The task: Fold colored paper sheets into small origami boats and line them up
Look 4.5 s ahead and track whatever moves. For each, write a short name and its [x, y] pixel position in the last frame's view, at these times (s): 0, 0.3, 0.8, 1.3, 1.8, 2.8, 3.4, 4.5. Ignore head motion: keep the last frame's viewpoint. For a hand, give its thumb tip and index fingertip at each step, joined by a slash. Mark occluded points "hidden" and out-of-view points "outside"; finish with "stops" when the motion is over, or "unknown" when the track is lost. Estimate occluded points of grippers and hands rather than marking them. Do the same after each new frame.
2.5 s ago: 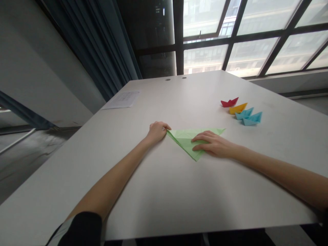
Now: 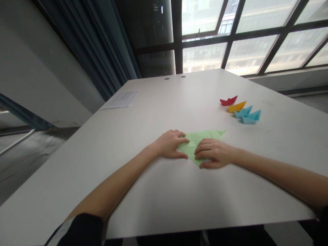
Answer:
light green paper sheet: [194, 143] [193, 144] [187, 144] [183, 136] [199, 135] [201, 136] [193, 135] [191, 135]
left hand: [188, 159]/[190, 143] [190, 162]/[188, 148] [184, 139]/[180, 137] [180, 134]/[177, 133] [197, 137]/[193, 135] [196, 138]/[196, 137] [183, 146]/[189, 149] [184, 140]/[168, 128]
right hand: [202, 168]/[197, 161] [202, 169]/[196, 163] [201, 162]/[193, 160] [202, 147]/[192, 143] [203, 133]/[201, 131] [204, 129]/[203, 130] [199, 154]/[194, 153] [199, 156]/[195, 154]

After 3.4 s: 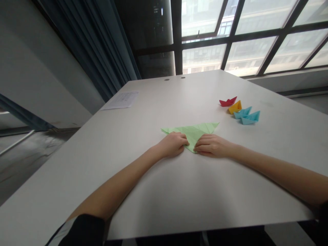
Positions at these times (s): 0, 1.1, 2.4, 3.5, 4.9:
light green paper sheet: [192, 135] [190, 135] [191, 138] [200, 164] [202, 168]
left hand: [182, 146]/[189, 148] [183, 140]/[168, 128] [184, 140]/[169, 128] [191, 135]/[191, 135] [191, 132]/[191, 137]
right hand: [199, 153]/[194, 152] [198, 155]/[194, 154] [201, 143]/[200, 126] [189, 127]/[189, 130] [187, 125]/[188, 127]

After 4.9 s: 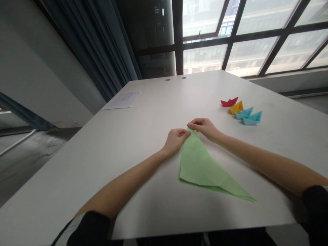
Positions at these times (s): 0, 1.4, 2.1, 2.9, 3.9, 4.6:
light green paper sheet: [202, 167] [185, 132] [176, 127] [186, 133] [187, 128] [190, 120]
left hand: [192, 132]/[192, 137] [174, 122]/[173, 128] [164, 119]/[165, 124] [172, 132]/[173, 127] [169, 125]/[167, 118] unknown
right hand: [188, 125]/[189, 127] [190, 130]/[197, 132] [198, 135]/[200, 134] [207, 137]/[198, 125] [207, 120]/[207, 116] [211, 120]/[206, 117]

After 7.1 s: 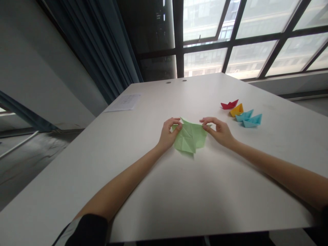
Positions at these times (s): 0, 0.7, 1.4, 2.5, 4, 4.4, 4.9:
light green paper sheet: [190, 137] [192, 136] [192, 145] [196, 138] [192, 137] stops
left hand: [182, 126]/[182, 125] [184, 128]/[181, 130] [187, 134]/[185, 127] [190, 143]/[192, 141] [182, 137]/[182, 133] [181, 138]/[183, 136] [180, 139]/[186, 139]
right hand: [203, 127]/[203, 126] [204, 122]/[197, 126] [198, 137]/[194, 129] [204, 130]/[200, 126] [202, 136]/[199, 131] [203, 136]/[203, 135] [207, 136]/[201, 137]

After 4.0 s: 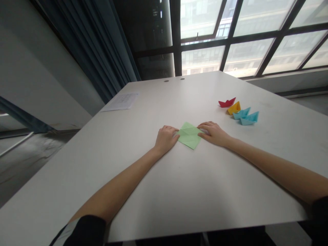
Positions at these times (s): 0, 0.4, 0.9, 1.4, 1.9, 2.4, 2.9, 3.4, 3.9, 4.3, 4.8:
light green paper sheet: [190, 135] [190, 135] [190, 136] [189, 135] [188, 134] [189, 134] [189, 134] [189, 134] [189, 134] [190, 133] [187, 122]
left hand: [179, 135]/[179, 132] [178, 136]/[180, 134] [177, 137]/[183, 137] [185, 141]/[183, 138] [181, 138]/[175, 138] [179, 136]/[180, 132] [177, 139]/[183, 140] [182, 143]/[190, 144] [176, 133]/[177, 134] [181, 133]/[179, 134] [179, 128]/[174, 128]
right hand: [199, 134]/[196, 129] [200, 134]/[200, 133] [204, 134]/[198, 135] [197, 139]/[193, 138] [195, 141]/[193, 137] [196, 141]/[193, 137] [196, 141]/[193, 136] [198, 141]/[192, 141] [200, 145]/[193, 148] [201, 145]/[193, 148] [198, 129]/[202, 120]

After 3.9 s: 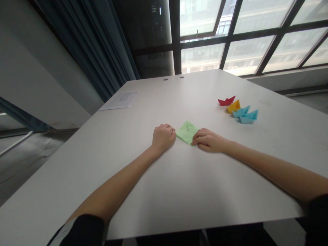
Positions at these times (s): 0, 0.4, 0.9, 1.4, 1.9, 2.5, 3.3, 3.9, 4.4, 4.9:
light green paper sheet: [188, 133] [188, 132] [185, 120] [186, 116] [195, 122] [186, 135] [187, 136] [186, 137] [185, 135] [185, 134]
left hand: [174, 131]/[176, 133] [179, 131]/[177, 133] [177, 127]/[172, 126] [179, 128]/[174, 127] [173, 128]/[174, 126] [179, 136]/[178, 132] [172, 136]/[177, 134] [183, 140]/[181, 138] [176, 133]/[175, 135] [174, 133]/[178, 132]
right hand: [199, 144]/[192, 147] [199, 144]/[191, 147] [196, 128]/[201, 119] [195, 129]/[198, 120] [207, 121]/[204, 120] [194, 143]/[191, 142] [201, 132]/[195, 133] [193, 141]/[191, 137] [192, 141]/[189, 135] [192, 141]/[190, 134]

